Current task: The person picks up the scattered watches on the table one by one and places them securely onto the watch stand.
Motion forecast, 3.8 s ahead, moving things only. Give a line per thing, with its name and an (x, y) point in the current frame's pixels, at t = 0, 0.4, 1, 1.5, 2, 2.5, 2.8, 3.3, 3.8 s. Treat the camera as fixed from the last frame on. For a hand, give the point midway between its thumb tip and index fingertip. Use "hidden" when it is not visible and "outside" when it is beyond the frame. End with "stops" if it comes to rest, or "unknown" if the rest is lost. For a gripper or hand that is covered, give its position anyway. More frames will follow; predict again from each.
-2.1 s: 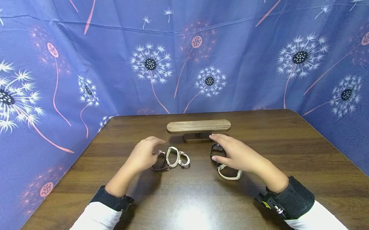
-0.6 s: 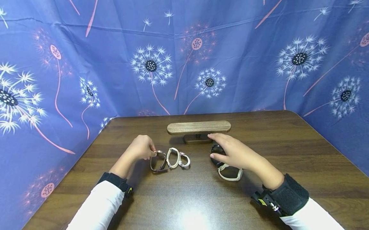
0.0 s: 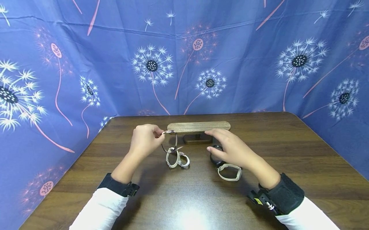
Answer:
round watch with dark strap: (170, 139) (178, 129) (193, 129) (200, 132) (195, 139) (194, 141) (192, 139) (166, 124) (161, 125)
left hand: (165, 135) (172, 127) (187, 132) (198, 135) (199, 140) (200, 142) (197, 140) (171, 126) (164, 126)
right hand: (210, 141) (203, 133) (204, 128) (210, 124) (203, 132) (201, 133) (204, 131) (223, 124) (226, 127)

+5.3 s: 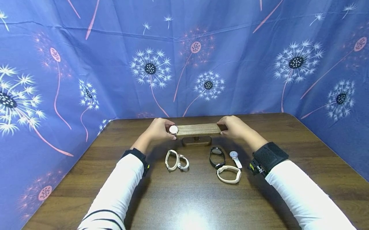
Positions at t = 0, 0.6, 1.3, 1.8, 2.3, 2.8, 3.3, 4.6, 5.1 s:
round watch with dark strap: (174, 130) (178, 129) (188, 129) stops
left hand: (178, 132) (183, 132) (193, 132) (197, 131) (195, 131) (187, 131) (180, 133) (171, 143) (171, 142)
right hand: (224, 128) (223, 128) (223, 128) (223, 129) (224, 129) (224, 130) (229, 128) (234, 158) (238, 155)

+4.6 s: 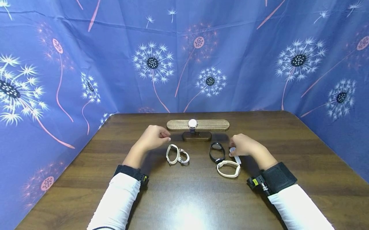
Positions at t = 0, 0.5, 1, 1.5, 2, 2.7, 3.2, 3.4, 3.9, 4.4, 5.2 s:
round watch with pale blue strap: (235, 154) (236, 154) (231, 141) (213, 135) (208, 136) (208, 134) (228, 124) (239, 122) (235, 122) (229, 125) (226, 125)
left hand: (172, 139) (172, 138) (184, 132) (213, 136) (209, 136) (209, 135) (190, 130) (179, 127) (174, 124) (179, 125) (178, 125)
right hand: (235, 154) (238, 151) (233, 135) (215, 131) (208, 136) (210, 136) (232, 124) (244, 121) (239, 122) (232, 124) (229, 125)

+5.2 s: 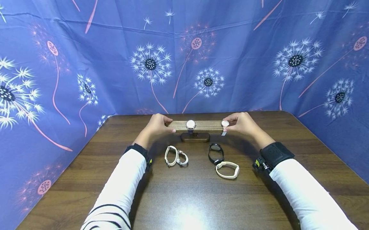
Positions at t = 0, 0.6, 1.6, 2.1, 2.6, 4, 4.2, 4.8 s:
round watch with pale blue strap: (225, 126) (224, 126) (223, 126) (222, 126) (216, 126) (202, 125) stops
right hand: (228, 126) (227, 126) (226, 127) (224, 127) (219, 128) (204, 128) stops

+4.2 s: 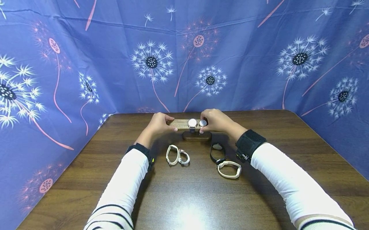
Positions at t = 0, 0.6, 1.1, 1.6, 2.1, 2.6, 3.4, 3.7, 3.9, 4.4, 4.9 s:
cream hexagonal watch: (172, 155) (172, 155) (172, 155) (172, 155) (172, 155) (174, 155) (170, 157) (169, 158) (169, 158) (179, 144) (198, 142)
left hand: (179, 125) (178, 125) (179, 124) (177, 137) (179, 145) (179, 156) (174, 157) (173, 157) (174, 157) (182, 144) (199, 143)
right hand: (205, 128) (207, 128) (219, 123) (232, 138) (235, 144) (235, 145) (234, 146) (234, 146) (234, 145) (231, 144) (207, 146)

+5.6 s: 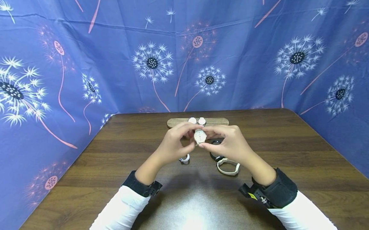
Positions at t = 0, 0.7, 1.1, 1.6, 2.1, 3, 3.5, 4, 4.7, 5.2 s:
cream hexagonal watch: (199, 137) (200, 138) (197, 138) (183, 130) (172, 127) (159, 125) (163, 124) (168, 124) (170, 123) (174, 123)
left hand: (202, 136) (206, 139) (202, 138) (188, 129) (177, 128) (162, 125) (167, 124) (171, 125) (175, 124) (179, 124)
right hand: (204, 139) (204, 141) (204, 141) (214, 131) (227, 127) (226, 124) stops

